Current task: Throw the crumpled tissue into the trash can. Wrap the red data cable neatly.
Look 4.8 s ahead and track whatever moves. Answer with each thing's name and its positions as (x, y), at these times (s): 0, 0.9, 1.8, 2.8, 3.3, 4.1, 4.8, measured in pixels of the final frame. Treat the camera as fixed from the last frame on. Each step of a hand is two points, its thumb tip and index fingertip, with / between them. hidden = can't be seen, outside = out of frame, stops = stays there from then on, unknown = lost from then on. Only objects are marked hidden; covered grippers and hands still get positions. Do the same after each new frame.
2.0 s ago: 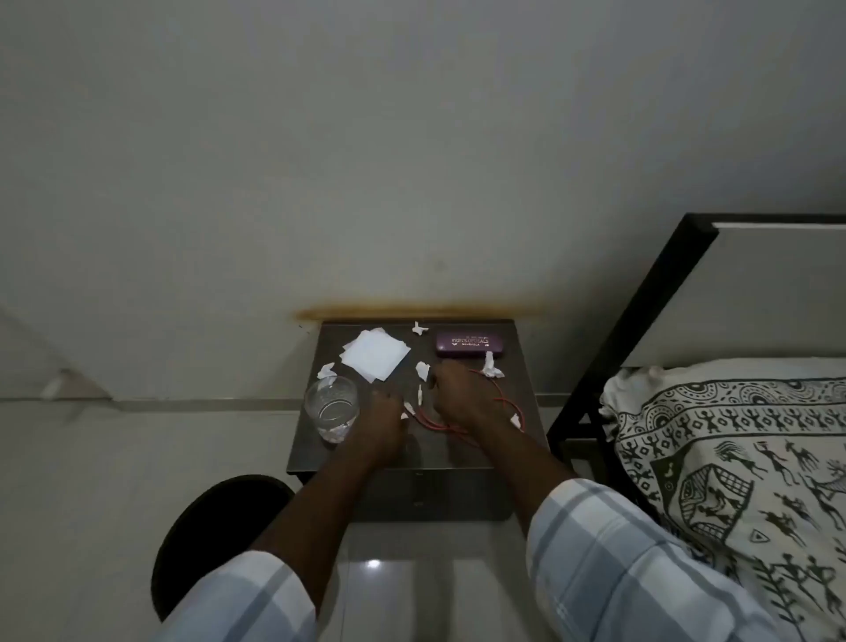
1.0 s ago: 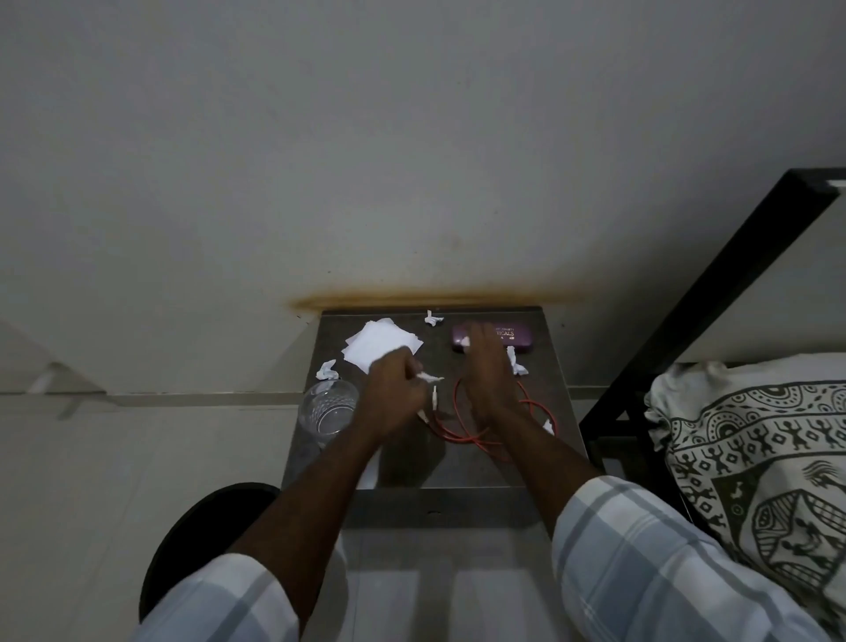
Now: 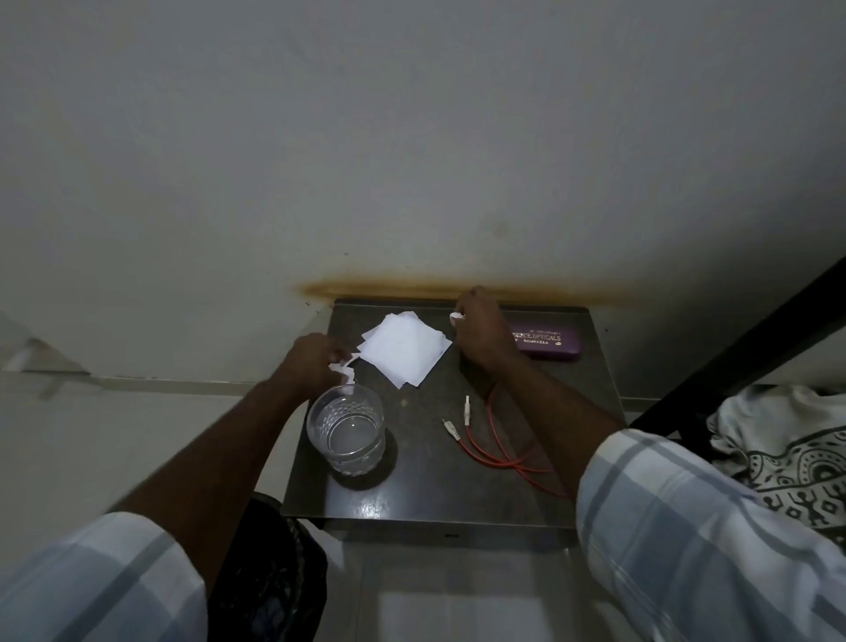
crumpled white tissue: (350, 359) (370, 329) hidden hidden hidden hidden hidden
crumpled white tissue: (342, 372) (385, 350) hidden hidden hidden hidden hidden
left hand: (351, 378)/(345, 361) (382, 346)/(377, 341) (425, 498)/(414, 489) outside/(62, 588) (148, 636)/(151, 580) (239, 599)/(237, 527) (476, 531)/(466, 480)
right hand: (461, 324)/(463, 323) (579, 419)/(584, 419) (481, 488)/(480, 454) (158, 576)/(152, 567) (215, 595)/(204, 555) (334, 581)/(319, 529) (550, 531)/(545, 489)

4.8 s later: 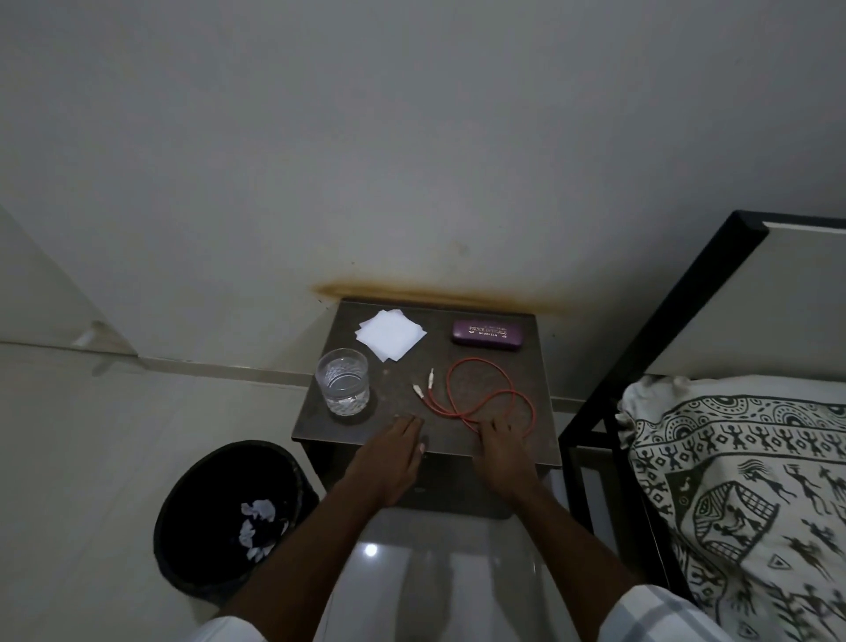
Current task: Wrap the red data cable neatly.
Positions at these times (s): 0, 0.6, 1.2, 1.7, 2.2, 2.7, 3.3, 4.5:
red data cable: (478, 397) (467, 388) (448, 235) (438, 148) (366, 148) (348, 200) (337, 243) (339, 318)
left hand: (421, 440)/(420, 414) (471, 407)/(473, 394) (375, 284)/(419, 281) outside/(523, 65) outside outside unknown
right hand: (479, 459)/(480, 433) (477, 404)/(471, 399) (627, 224)/(606, 266) outside/(616, 64) (628, 53)/(612, 109) (381, 211)/(410, 218) unknown

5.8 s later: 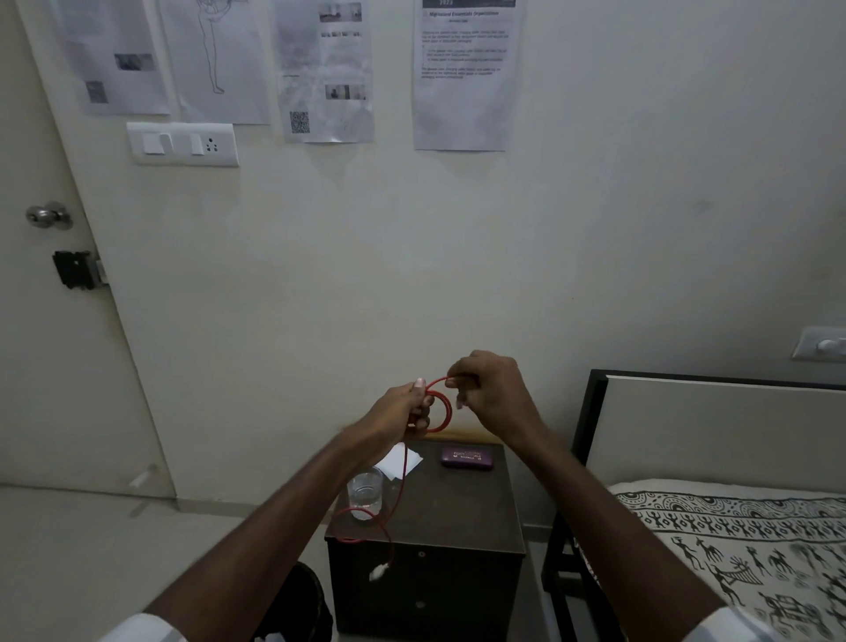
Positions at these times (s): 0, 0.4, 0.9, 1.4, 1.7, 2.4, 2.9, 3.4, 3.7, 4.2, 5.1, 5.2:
red data cable: (431, 413) (434, 405) (433, 397) (439, 399) (431, 385) (401, 357) (422, 392) (446, 400) (444, 406) (421, 387) (426, 422) (421, 428)
left hand: (422, 379)/(428, 409) (429, 374)/(435, 405) (422, 371)/(437, 392) (428, 372)/(435, 393) (416, 362)/(422, 376) (383, 337)/(388, 346) (403, 367)/(411, 380) (431, 386)/(447, 398) (442, 394)/(451, 399) (405, 383)/(415, 379) (417, 409)/(432, 421) (413, 411)/(427, 424)
right hand: (457, 382)/(449, 376) (455, 374)/(452, 379) (442, 391)/(433, 390) (454, 393)/(439, 385) (431, 439)/(415, 450) (470, 487)/(468, 490) (469, 421)/(466, 444) (461, 386)/(451, 396) (451, 405)/(450, 407) (436, 452)/(437, 463) (439, 433)/(423, 423) (441, 446)/(421, 433)

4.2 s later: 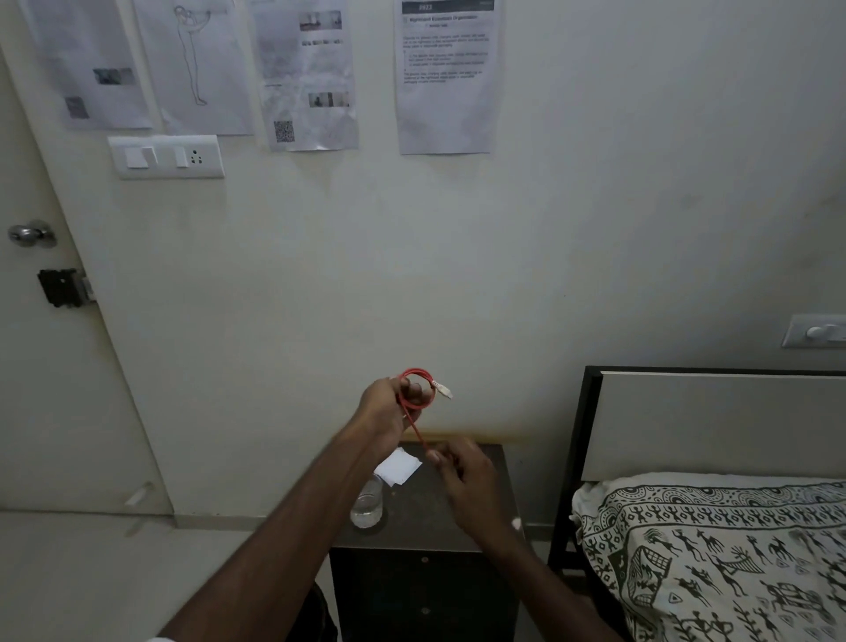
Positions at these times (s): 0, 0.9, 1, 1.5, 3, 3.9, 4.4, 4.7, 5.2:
red data cable: (416, 392) (423, 427) (418, 433) (406, 419) (425, 428) (448, 423) (432, 417) (449, 446) (448, 460)
left hand: (400, 388)/(410, 384) (414, 414)/(429, 426) (409, 416)/(424, 429) (384, 401)/(399, 415) (409, 413)/(419, 426) (426, 408)/(438, 419) (410, 406)/(425, 419) (430, 428)/(441, 441) (432, 437)/(443, 460)
right hand: (434, 457)/(435, 467) (436, 437)/(420, 428) (439, 451)/(418, 438) (462, 484)/(454, 477) (442, 473)/(426, 457) (450, 461)/(444, 456) (543, 437)/(545, 434) (511, 400)/(501, 398) (461, 454)/(462, 453)

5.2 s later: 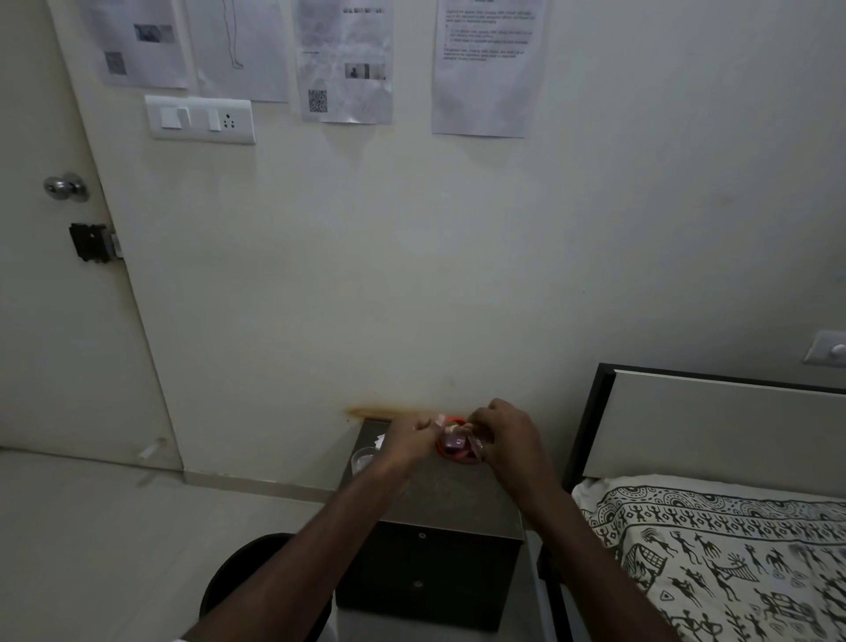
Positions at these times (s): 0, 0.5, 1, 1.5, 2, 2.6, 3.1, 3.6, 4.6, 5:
red data cable: (457, 439) (456, 429) (460, 441) (457, 431) (462, 457) (456, 449) (440, 407) (437, 410) (458, 426) (448, 443)
left hand: (444, 416)/(453, 439) (434, 412)/(446, 430) (450, 419)/(458, 443) (438, 415)/(450, 434) (456, 451)/(451, 464) (446, 449)/(446, 448) (437, 416)/(439, 420) (444, 423)/(439, 419) (459, 439)/(456, 426) (452, 453)/(445, 441)
right hand: (471, 434)/(472, 433) (484, 423)/(478, 425) (479, 435)/(477, 430) (483, 426)/(474, 425) (472, 440)/(468, 442) (484, 418)/(478, 414) (455, 440)/(452, 439) (449, 439)/(442, 441) (466, 424)/(479, 424) (454, 435)/(459, 443)

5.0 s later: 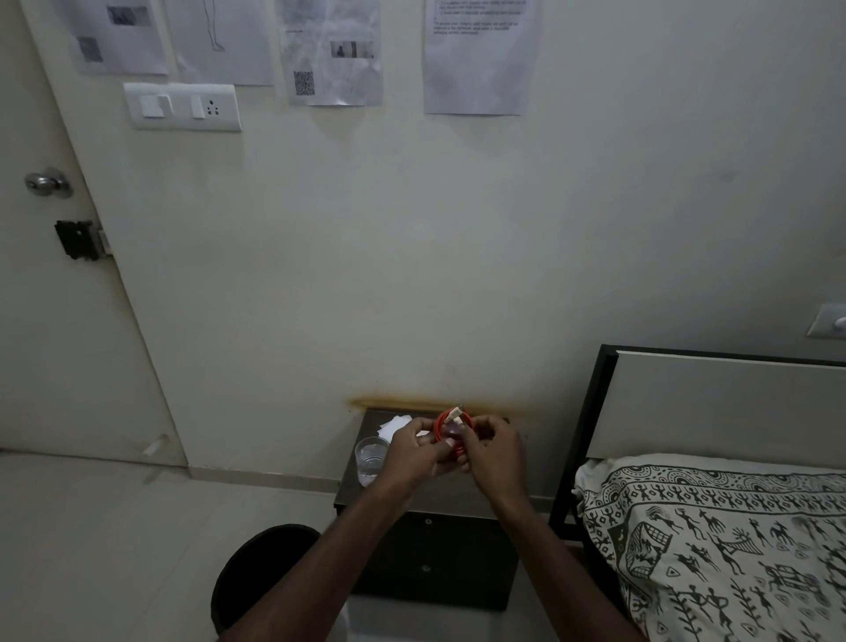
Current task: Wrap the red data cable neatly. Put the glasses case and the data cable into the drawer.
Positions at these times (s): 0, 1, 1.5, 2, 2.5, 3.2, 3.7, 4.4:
red data cable: (452, 430) (452, 482) stops
dark nightstand drawer: (428, 527) (428, 527) (428, 527) (428, 527) (428, 527) (428, 527) (429, 524) (425, 561)
left hand: (456, 441)/(449, 429) (444, 478)/(443, 481) (431, 489)/(441, 485) (430, 487)/(436, 479) (371, 501)/(372, 500) (351, 509)/(343, 502) (346, 516)/(340, 509) (335, 563)/(328, 509)
right hand: (458, 423)/(464, 430) (466, 485)/(463, 478) (461, 488)/(451, 485) (460, 496)/(457, 489) (511, 518)/(515, 511) (526, 519)/(523, 517) (535, 528)/(527, 527) (539, 590)/(546, 594)

